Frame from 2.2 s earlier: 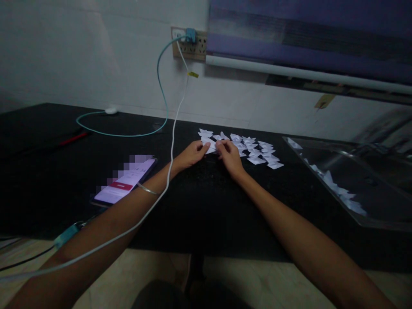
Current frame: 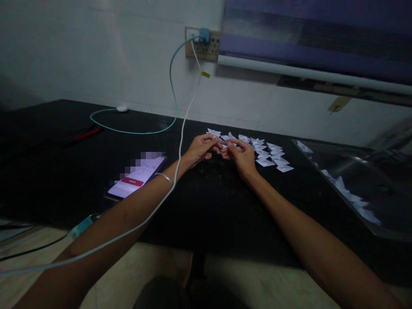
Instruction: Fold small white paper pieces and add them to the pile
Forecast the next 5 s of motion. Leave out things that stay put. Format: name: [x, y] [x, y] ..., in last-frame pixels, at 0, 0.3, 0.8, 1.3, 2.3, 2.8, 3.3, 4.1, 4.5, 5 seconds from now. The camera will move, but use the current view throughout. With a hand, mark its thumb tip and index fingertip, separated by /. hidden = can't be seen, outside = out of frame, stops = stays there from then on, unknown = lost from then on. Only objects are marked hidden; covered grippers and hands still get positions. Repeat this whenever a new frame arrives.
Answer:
small folded white paper: [223, 144] [222, 143] [222, 142] [223, 140] [222, 140] [221, 141] [223, 140] [223, 140] [220, 140] [215, 149]
left hand: [222, 139]/[220, 144] [222, 138]/[220, 143] [220, 137]/[219, 141] [220, 138]/[221, 139] [216, 138]/[220, 138] [224, 144]/[222, 140] [226, 141]/[224, 151] [223, 134]/[220, 140] [226, 140]/[219, 135] [219, 142]/[214, 143]
right hand: [226, 142]/[225, 141] [225, 143]/[225, 143] [227, 141]/[225, 142] [226, 142]/[226, 143] [226, 142]/[227, 142] [226, 143]/[228, 141] [226, 142]/[229, 143] [223, 143]/[225, 146] [222, 147]/[222, 148] [220, 149]/[218, 148]

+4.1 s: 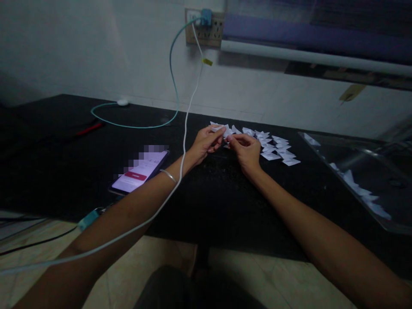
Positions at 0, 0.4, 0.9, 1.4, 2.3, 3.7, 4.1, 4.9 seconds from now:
small folded white paper: [227, 133] [223, 134] [218, 143] [217, 147] [225, 139] [225, 133] [229, 135] [229, 133]
left hand: [227, 127]/[223, 134] [229, 134]/[222, 128] [223, 135]/[217, 137] [223, 140]/[218, 140] [225, 137]/[219, 140] [225, 138]/[222, 142] [227, 137]/[224, 142] [214, 142]/[202, 132]
right hand: [227, 136]/[228, 140] [225, 140]/[225, 142] [223, 142]/[222, 142] [218, 152]/[220, 149] [223, 148]/[232, 141] [225, 143]/[224, 143] [225, 144]/[227, 147] [229, 141]/[228, 145]

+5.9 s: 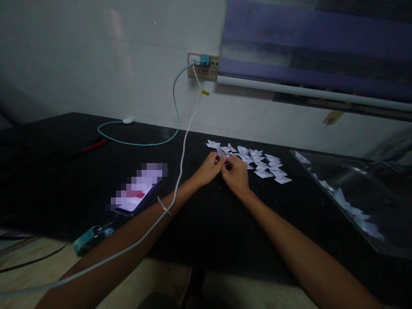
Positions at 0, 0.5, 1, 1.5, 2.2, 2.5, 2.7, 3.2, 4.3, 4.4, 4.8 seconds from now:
small folded white paper: [220, 153] [216, 153] [218, 158] [217, 162] [220, 165] [221, 166] [219, 162] [219, 163] [220, 163] [221, 164] [221, 167]
left hand: [226, 156]/[224, 161] [224, 156]/[221, 150] [216, 169]/[225, 161] [219, 171]/[230, 162] [222, 173]/[229, 164] [222, 160]/[222, 168] [219, 159]/[219, 166] [220, 161]/[219, 167] [221, 161]/[220, 166] [222, 162]/[221, 168] [222, 163]/[217, 171]

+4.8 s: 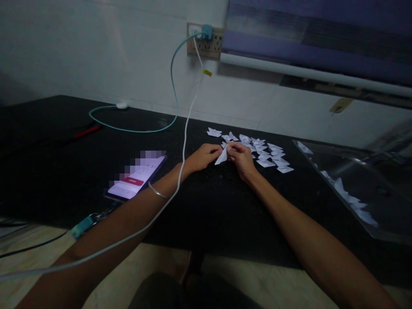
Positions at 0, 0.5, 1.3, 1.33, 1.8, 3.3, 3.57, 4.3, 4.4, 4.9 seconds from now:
small folded white paper: [222, 155] [221, 153] [225, 149] [225, 149] [223, 148] [223, 142] [226, 140] [223, 144] stops
left hand: [224, 152]/[218, 160] [221, 156]/[223, 159] [225, 142]/[223, 158] [226, 143]/[223, 159] [223, 147]/[223, 157] [220, 145]/[219, 138] [223, 144]/[221, 143] [219, 142]/[219, 139] [219, 143]/[219, 140] [222, 145]/[223, 144]

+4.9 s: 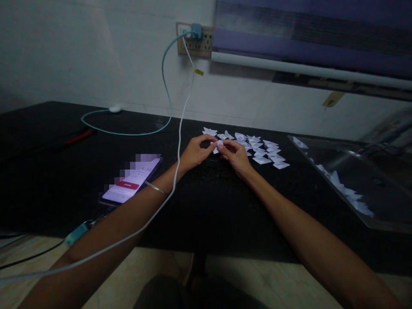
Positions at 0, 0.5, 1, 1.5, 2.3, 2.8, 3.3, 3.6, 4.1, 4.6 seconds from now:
right hand: [217, 146]/[217, 146] [217, 146]/[216, 149] [219, 144]/[224, 144] [218, 144]/[218, 146] [221, 141]/[218, 144] [220, 145]/[222, 140] [221, 145]/[223, 141] [222, 144]/[224, 141] [221, 145]/[221, 142] [223, 149]/[218, 145]

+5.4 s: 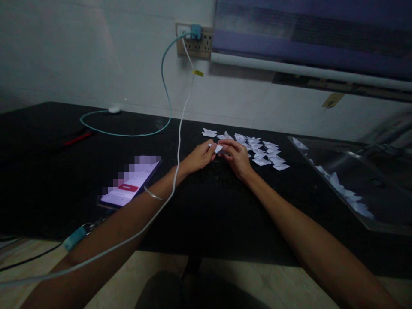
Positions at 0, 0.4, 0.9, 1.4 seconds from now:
right hand: [221, 146]/[218, 143] [218, 146]/[219, 148] [220, 144]/[218, 148] [210, 153]/[210, 151]

